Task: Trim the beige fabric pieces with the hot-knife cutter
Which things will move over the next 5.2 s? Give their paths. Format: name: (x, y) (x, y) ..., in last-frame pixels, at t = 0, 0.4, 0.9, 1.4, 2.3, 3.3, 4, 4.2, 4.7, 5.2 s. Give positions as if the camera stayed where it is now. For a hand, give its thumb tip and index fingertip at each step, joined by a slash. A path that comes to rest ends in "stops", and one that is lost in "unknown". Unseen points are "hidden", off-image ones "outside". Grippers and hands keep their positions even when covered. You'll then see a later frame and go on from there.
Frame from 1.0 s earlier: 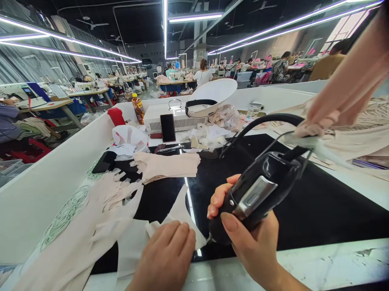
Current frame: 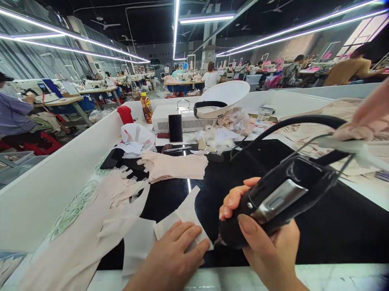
black hot-knife cutter: (277, 199) (257, 186) (255, 182) (255, 182) (256, 192) (259, 190) (255, 185) (245, 184) (251, 189) (252, 190)
beige fabric piece: (173, 230) (173, 225) (171, 225) (171, 230) hidden (188, 247) (191, 250) (191, 250) (200, 259) (199, 256)
left hand: (202, 253)/(209, 243) (201, 253)/(209, 241) (200, 256)/(206, 242) (202, 265)/(206, 243) unknown
right hand: (235, 209)/(245, 185) (223, 193)/(234, 175) (220, 188)/(233, 174) (220, 189)/(233, 175) (221, 202)/(232, 183) (224, 199)/(233, 180) (219, 192)/(232, 176) (213, 192)/(226, 178) (217, 197)/(230, 181) (214, 198)/(229, 187)

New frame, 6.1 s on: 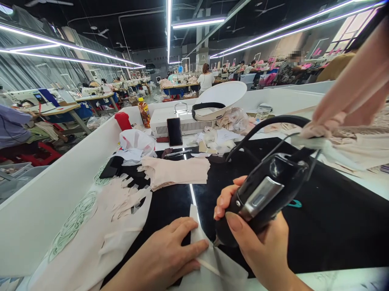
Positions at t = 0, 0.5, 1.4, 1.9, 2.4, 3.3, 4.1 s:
black hot-knife cutter: (261, 196) (252, 190) (241, 186) (244, 187) (240, 180) (231, 175) (251, 152)
beige fabric piece: (208, 267) (209, 265) (207, 264) (208, 262) (207, 261) (207, 259) (205, 259)
left hand: (198, 263)/(207, 245) (198, 263)/(210, 244) (198, 236)/(207, 232) (192, 242)/(203, 235) (193, 244)/(201, 237) (193, 245)/(202, 236) (181, 215)/(189, 220)
right hand: (220, 206)/(233, 194) (217, 196)/(228, 183) (210, 195)/(222, 182) (211, 196)/(223, 184) (208, 188)/(222, 174) (203, 181)/(215, 171) unknown

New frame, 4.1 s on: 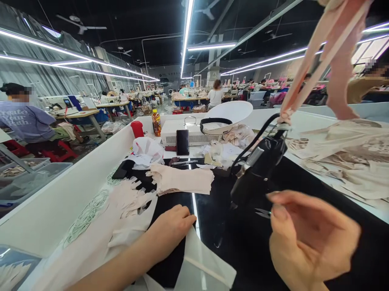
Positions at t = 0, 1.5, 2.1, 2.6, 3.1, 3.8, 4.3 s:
beige fabric piece: (204, 267) (176, 237) (176, 236) (185, 181) (181, 181) stops
beige fabric piece: (102, 234) (102, 234) (102, 234) (102, 234) (121, 234) (120, 235) (162, 258)
left hand: (183, 221)/(191, 228) (154, 205)/(156, 206) (167, 199)/(172, 213) (169, 166)/(166, 165) (150, 182)/(149, 184) (123, 238)/(123, 246) (147, 261)/(152, 266)

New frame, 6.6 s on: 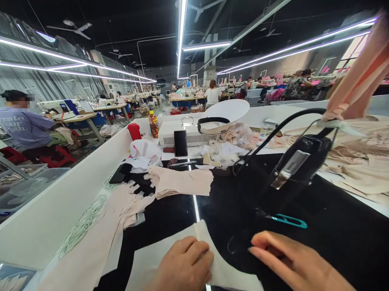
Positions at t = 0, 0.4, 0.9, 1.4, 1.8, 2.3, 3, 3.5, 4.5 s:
black hot-knife cutter: (295, 168) (266, 176) (245, 173) (234, 176) (233, 176) (235, 174) (234, 176) (232, 177) (229, 179)
left hand: (212, 264)/(213, 256) (216, 256)/(215, 239) (216, 259)/(212, 239) (211, 255)/(211, 239) (209, 252)/(211, 239) (207, 252)/(210, 240) (207, 251)/(210, 239) (207, 252)/(210, 240) (209, 254)/(210, 240)

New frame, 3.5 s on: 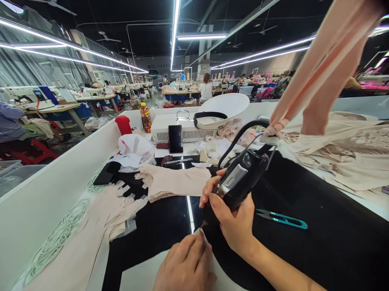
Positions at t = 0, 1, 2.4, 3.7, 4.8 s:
black hot-knife cutter: (238, 179) (235, 183) (294, 209) (283, 211) (288, 211)
beige fabric piece: (175, 273) (176, 275) (153, 267) stops
left hand: (206, 261)/(208, 245) (208, 262)/(208, 245) (188, 256)/(192, 237) (223, 267)/(224, 276) (222, 271)/(224, 268)
right hand: (206, 190)/(220, 181) (205, 194)/(216, 183) (243, 217)/(267, 192) (241, 224)/(267, 211) (244, 221)/(270, 211)

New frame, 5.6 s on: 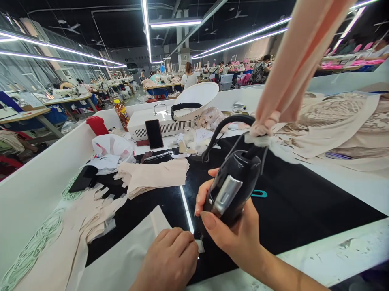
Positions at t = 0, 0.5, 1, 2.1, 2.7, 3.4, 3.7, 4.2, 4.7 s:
black hot-knife cutter: (232, 190) (232, 190) (235, 190) (237, 203) (242, 206) (237, 203) stops
left hand: (194, 244)/(198, 249) (194, 244)/(199, 246) (193, 250)/(196, 249) (195, 252)/(194, 254) (193, 253)/(194, 255) (194, 257)/(198, 256) (193, 259)/(197, 258) (194, 264)/(200, 256) (192, 264)/(200, 254)
right hand: (196, 207)/(215, 190) (196, 209)/(215, 191) (197, 209)/(216, 192) (198, 221)/(216, 199) (201, 226)/(217, 208) (206, 218)/(216, 200) (206, 217)/(218, 200) (206, 217)/(218, 198) (198, 218)/(216, 198)

